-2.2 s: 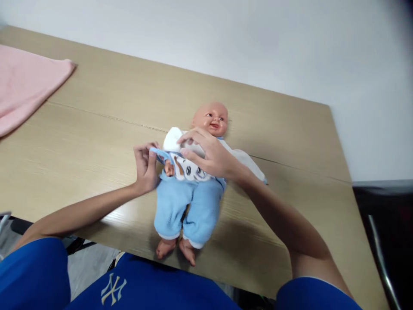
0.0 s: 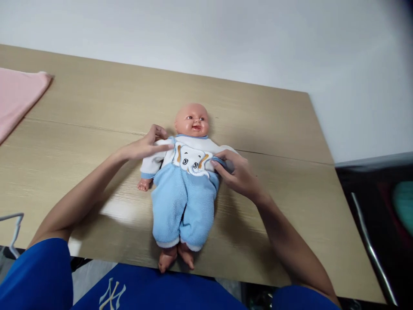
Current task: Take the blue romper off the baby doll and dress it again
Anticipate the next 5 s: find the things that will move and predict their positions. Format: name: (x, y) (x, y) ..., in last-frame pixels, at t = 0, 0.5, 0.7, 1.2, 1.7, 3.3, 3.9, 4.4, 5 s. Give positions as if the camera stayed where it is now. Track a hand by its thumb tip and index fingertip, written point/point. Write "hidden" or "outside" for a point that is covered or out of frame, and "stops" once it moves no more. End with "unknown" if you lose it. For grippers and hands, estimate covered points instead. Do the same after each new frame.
left hand: (169, 150)/(166, 137) (155, 157)/(157, 141) (180, 154)/(181, 140) (228, 165)/(226, 159) (230, 165)/(223, 157) (206, 142)/(212, 137) (207, 144)/(213, 140) (224, 158)/(220, 154) (214, 164)/(216, 158)
right hand: (211, 162)/(213, 163) (226, 170)/(232, 160) (237, 180)/(247, 164) (237, 166)/(249, 149) (225, 174)/(219, 170) (220, 152)/(216, 146) (247, 167)/(248, 160) (235, 168)/(236, 161) (214, 165)/(215, 167)

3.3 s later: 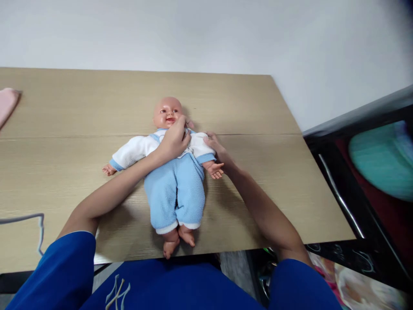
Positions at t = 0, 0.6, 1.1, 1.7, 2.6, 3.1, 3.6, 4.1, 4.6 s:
baby doll: (173, 162) (172, 161) (174, 162) (174, 158) (175, 161) (175, 161) (173, 161) (172, 163) (156, 155)
blue romper with elephant bib: (175, 182) (174, 181) (176, 183) (177, 180) (181, 199) (181, 199) (181, 199) (177, 198) (158, 188)
left hand: (187, 132)/(192, 127) (188, 134)/(192, 130) (203, 143)/(200, 141) (198, 151)/(199, 146) (161, 235)/(161, 217) (154, 230)/(154, 218) (200, 154)/(199, 132) (189, 135)/(182, 127) unknown
right hand: (200, 139)/(197, 135) (227, 149)/(228, 143) (216, 151)/(217, 145) (198, 152)/(200, 155) (195, 235)/(200, 215) (213, 236)/(222, 210) (220, 156)/(223, 139) (203, 161)/(198, 146) (169, 164)/(166, 152)

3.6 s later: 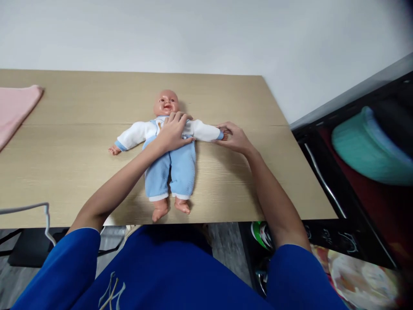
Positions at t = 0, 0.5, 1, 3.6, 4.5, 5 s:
baby doll: (170, 146) (167, 146) (153, 135) hidden hidden hidden
blue romper with elephant bib: (170, 164) (165, 158) (152, 153) (124, 152) hidden hidden
left hand: (193, 139)/(192, 120) (182, 119)/(177, 114) unknown
right hand: (211, 142)/(215, 129) (193, 142)/(191, 132) (163, 140)/(163, 134) (157, 146)/(158, 150) (181, 160)/(181, 161) (181, 158)/(181, 159)

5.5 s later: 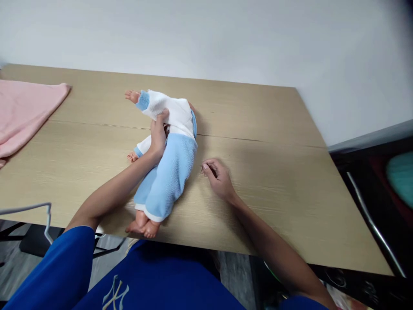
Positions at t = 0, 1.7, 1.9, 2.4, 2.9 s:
baby doll: (174, 146) (200, 168) (210, 190) outside (166, 290)
blue romper with elephant bib: (169, 172) (196, 189) (207, 218) outside (205, 287)
left hand: (166, 105)/(174, 112) (180, 154)/(169, 143) (182, 187)/(168, 162) unknown
right hand: (203, 165)/(202, 167) (232, 163)/(230, 156) (258, 189)/(257, 172) outside outside/(163, 308)

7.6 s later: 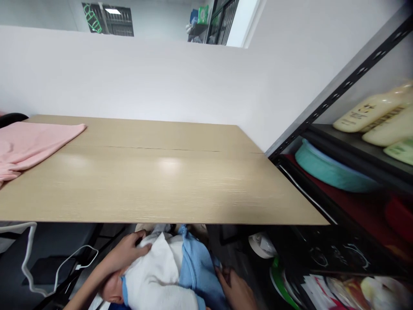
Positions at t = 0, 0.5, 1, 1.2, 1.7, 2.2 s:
baby doll: (171, 274) (171, 272) (166, 272) (164, 272) (166, 271) (163, 273)
blue romper with elephant bib: (199, 270) (203, 266) (239, 265) (263, 267) (302, 267) hidden
right hand: (217, 270)/(222, 282) (219, 258)/(220, 264) (269, 260)/(274, 266) (302, 268)/(313, 278) (352, 276)/(370, 288) unknown

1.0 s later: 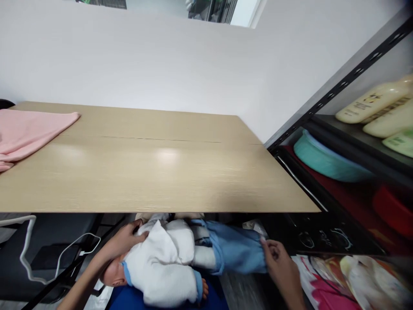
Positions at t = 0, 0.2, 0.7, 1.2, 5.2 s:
baby doll: (166, 256) (165, 256) (167, 256) (163, 258) (173, 160)
blue romper with elephant bib: (234, 248) (256, 249) (292, 248) hidden hidden
right hand: (262, 243)/(266, 248) (292, 249)/(300, 257) (335, 254)/(351, 264) unknown

